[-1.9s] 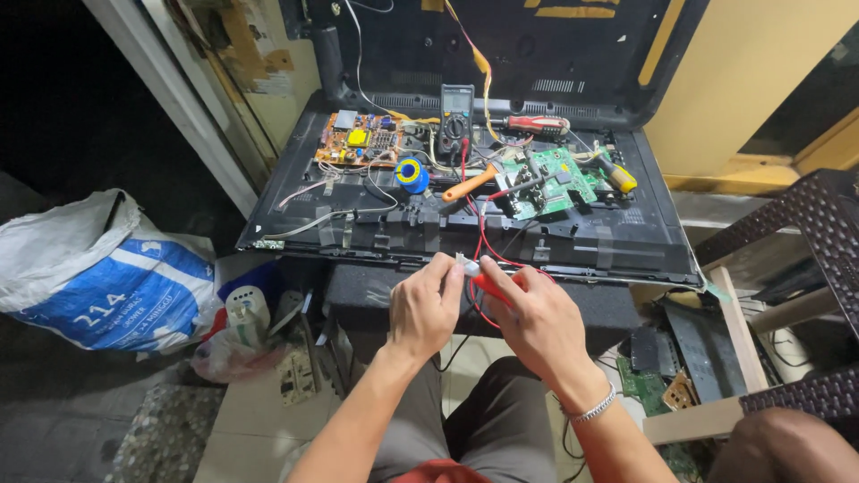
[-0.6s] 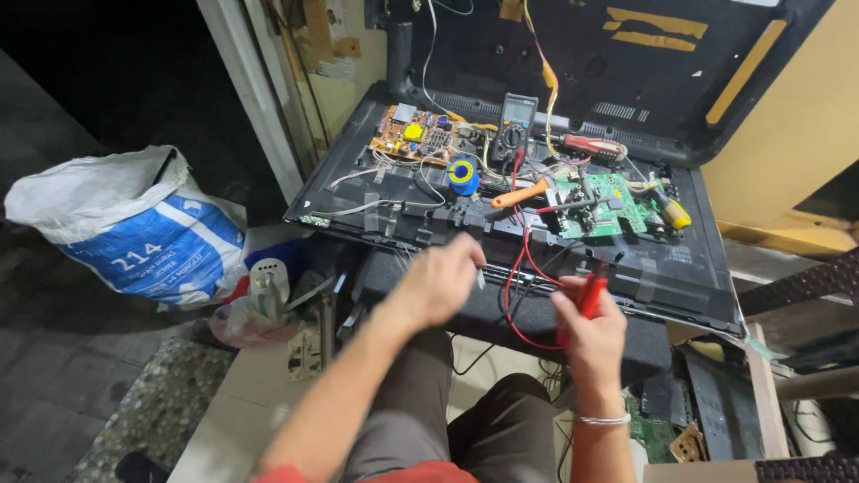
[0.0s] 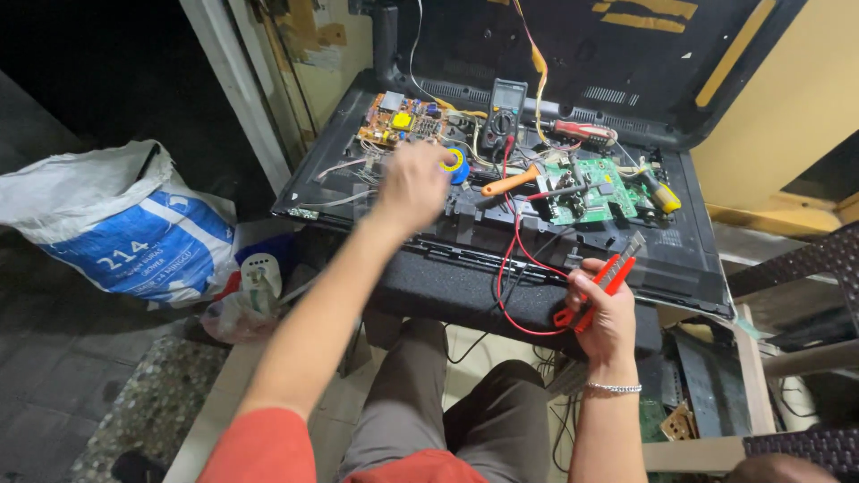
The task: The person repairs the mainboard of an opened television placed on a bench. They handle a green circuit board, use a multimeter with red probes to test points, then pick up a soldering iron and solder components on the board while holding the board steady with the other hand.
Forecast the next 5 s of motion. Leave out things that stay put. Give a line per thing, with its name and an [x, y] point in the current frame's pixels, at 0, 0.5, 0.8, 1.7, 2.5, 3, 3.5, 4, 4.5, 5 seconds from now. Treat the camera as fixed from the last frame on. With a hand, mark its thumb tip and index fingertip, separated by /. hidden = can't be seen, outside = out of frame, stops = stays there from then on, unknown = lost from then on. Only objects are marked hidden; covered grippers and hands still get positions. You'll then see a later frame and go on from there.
red utility knife: [604, 283] [580, 306] [588, 296] [540, 257] [549, 265] [545, 259] [594, 245] [570, 253] [558, 254] [620, 254]
short thin wire: hidden [552, 285] [549, 263] [503, 232] [527, 230] [526, 229] [532, 228] [536, 237] [539, 245] [546, 255]
left hand: [442, 177]/[452, 167] [546, 289]/[551, 283] [535, 275]/[536, 266] [493, 234]/[495, 230] [516, 227]/[518, 222] [518, 230]/[520, 227] [520, 230]/[521, 229] [529, 237]/[527, 234] [536, 249]/[533, 245] [538, 259]/[537, 256]
right hand: [581, 278]/[588, 263] [554, 305]/[554, 286] [589, 287]/[576, 263] [528, 262]/[532, 234] [533, 263]/[537, 238] [530, 259]/[533, 232] [578, 237]/[584, 214] [548, 250]/[558, 235] [545, 254]/[551, 242] [584, 239]/[591, 239]

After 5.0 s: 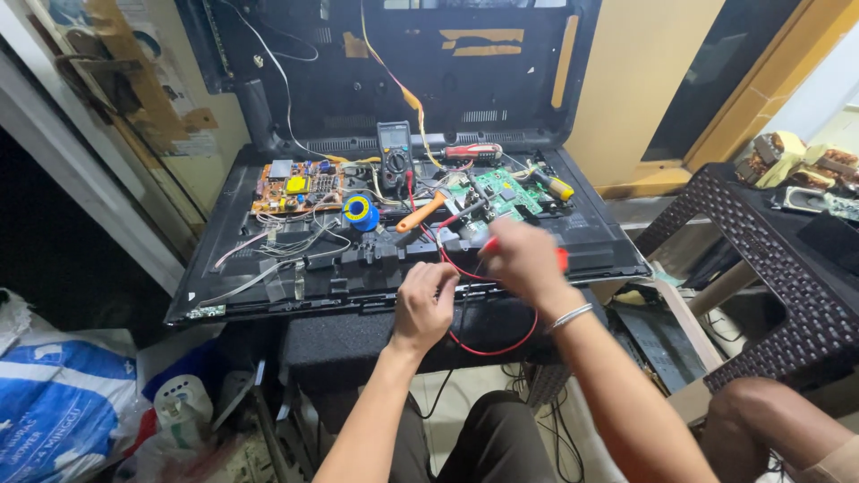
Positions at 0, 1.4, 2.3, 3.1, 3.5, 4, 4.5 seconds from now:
red utility knife: [523, 251] [480, 297] [495, 269] [474, 286] [490, 266] [475, 271] [479, 270]
left hand: [453, 278]/[451, 276] [443, 267]/[442, 264] [462, 274]/[459, 268] [442, 265]/[442, 262] [442, 265]/[441, 263] [446, 267]/[444, 264] [446, 271]/[447, 268]
right hand: [488, 247]/[494, 245] [451, 286]/[445, 276] [471, 269]/[478, 266] [452, 283]/[455, 265] [472, 261]/[478, 248] [459, 268]/[458, 254] [461, 270]/[465, 256]

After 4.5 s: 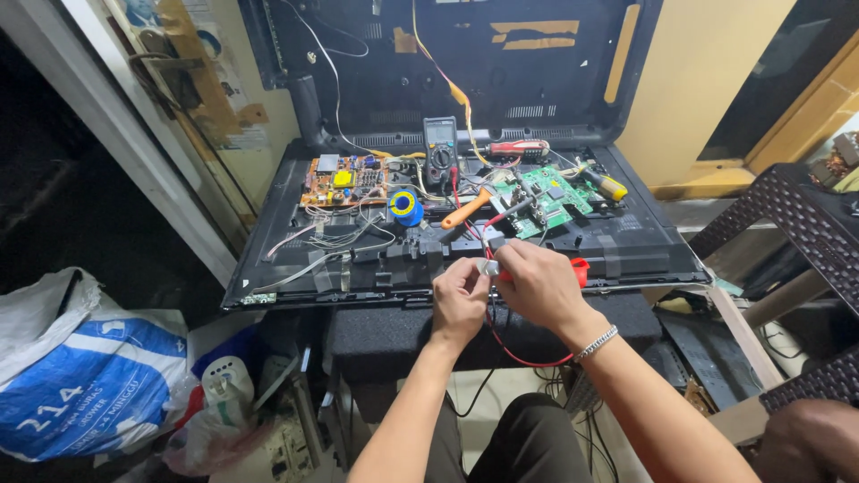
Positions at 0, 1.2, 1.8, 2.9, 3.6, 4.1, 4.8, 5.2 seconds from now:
red utility knife: [523, 271] [518, 285] [534, 272] [535, 280] [661, 226] [525, 286] [515, 286] [600, 217]
right hand: [504, 270]/[509, 256] [496, 289]/[501, 269] [512, 270]/[518, 248] [501, 287]/[509, 274] [650, 179]/[652, 192] [511, 289]/[522, 270] [495, 290]/[504, 270] [600, 204]/[600, 206]

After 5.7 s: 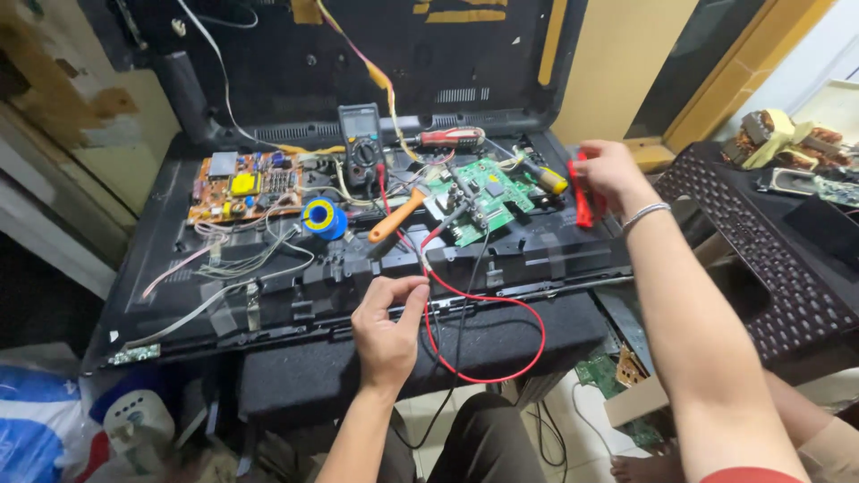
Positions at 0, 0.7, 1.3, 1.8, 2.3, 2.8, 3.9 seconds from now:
short thin wire: [429, 280] [472, 309] [469, 345] [476, 365] [472, 372] [472, 371] [420, 354]
left hand: [424, 287]/[422, 282] [457, 317]/[456, 313] [462, 350]/[463, 345] [475, 376]/[463, 371] [471, 385]/[462, 384] [469, 383]/[460, 381] [399, 337]/[403, 325]
right hand: [582, 158]/[580, 144] [492, 322]/[487, 298] [482, 357]/[485, 349] [487, 370]/[492, 367] [480, 377]/[486, 370] [480, 373]/[487, 368] [430, 368]/[424, 362]

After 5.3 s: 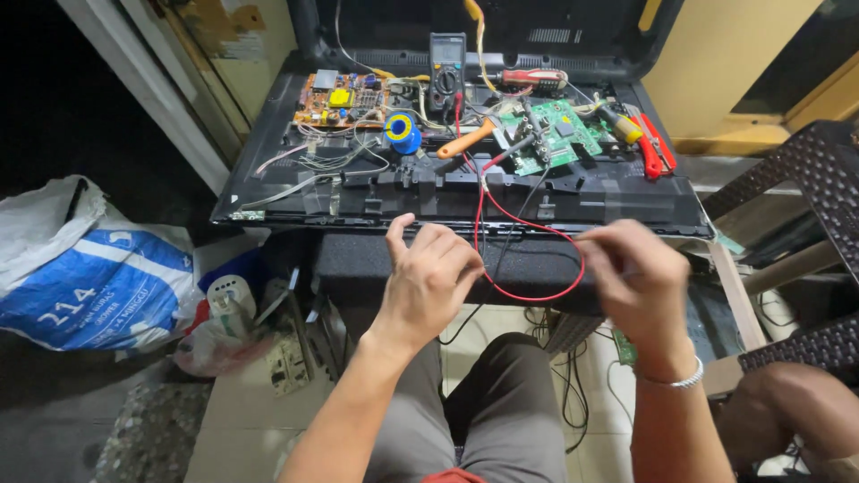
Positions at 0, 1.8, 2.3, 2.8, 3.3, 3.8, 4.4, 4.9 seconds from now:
orange soldering iron: hidden hidden hidden hidden [736, 167] [544, 141] [524, 166] [522, 174]
short thin wire: [487, 268] [455, 230] [445, 231] [401, 166] hidden hidden [405, 162] [409, 164]
left hand: [479, 271]/[472, 269] [449, 235]/[446, 227] [442, 237]/[437, 231] [391, 171]/[392, 167] [391, 102]/[389, 106] [383, 129]/[379, 130] [403, 167]/[394, 165] [408, 169]/[400, 167]

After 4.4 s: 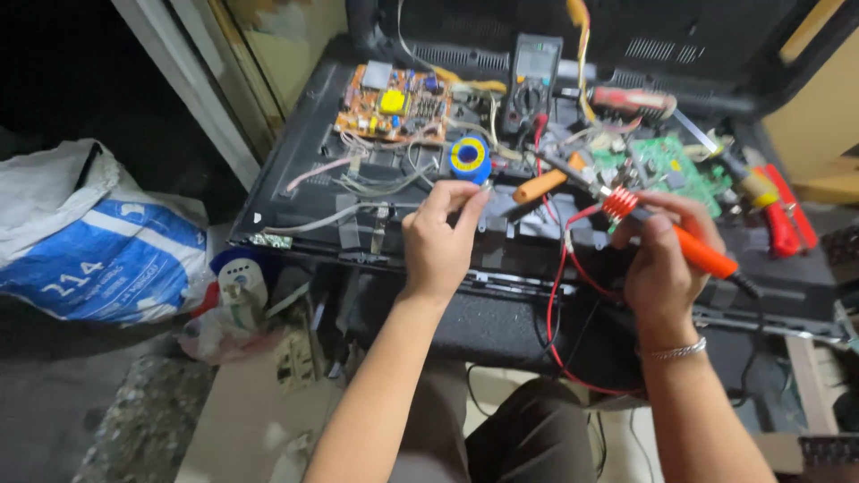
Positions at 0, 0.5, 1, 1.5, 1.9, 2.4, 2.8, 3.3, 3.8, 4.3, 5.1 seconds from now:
orange soldering iron: [639, 216] [635, 226] [618, 241] [616, 243] [613, 245] [612, 247] [611, 244] [610, 245] [610, 244] [607, 244] [616, 238]
right hand: [655, 218]/[644, 201] [656, 228]/[642, 216] [635, 236]/[624, 232] [636, 238]/[623, 233] [633, 241]/[621, 232] [632, 242]/[620, 230] [634, 242]/[622, 228] [630, 241]/[619, 229] [627, 241]/[617, 228] [625, 239]/[614, 227] [634, 237]/[624, 223]

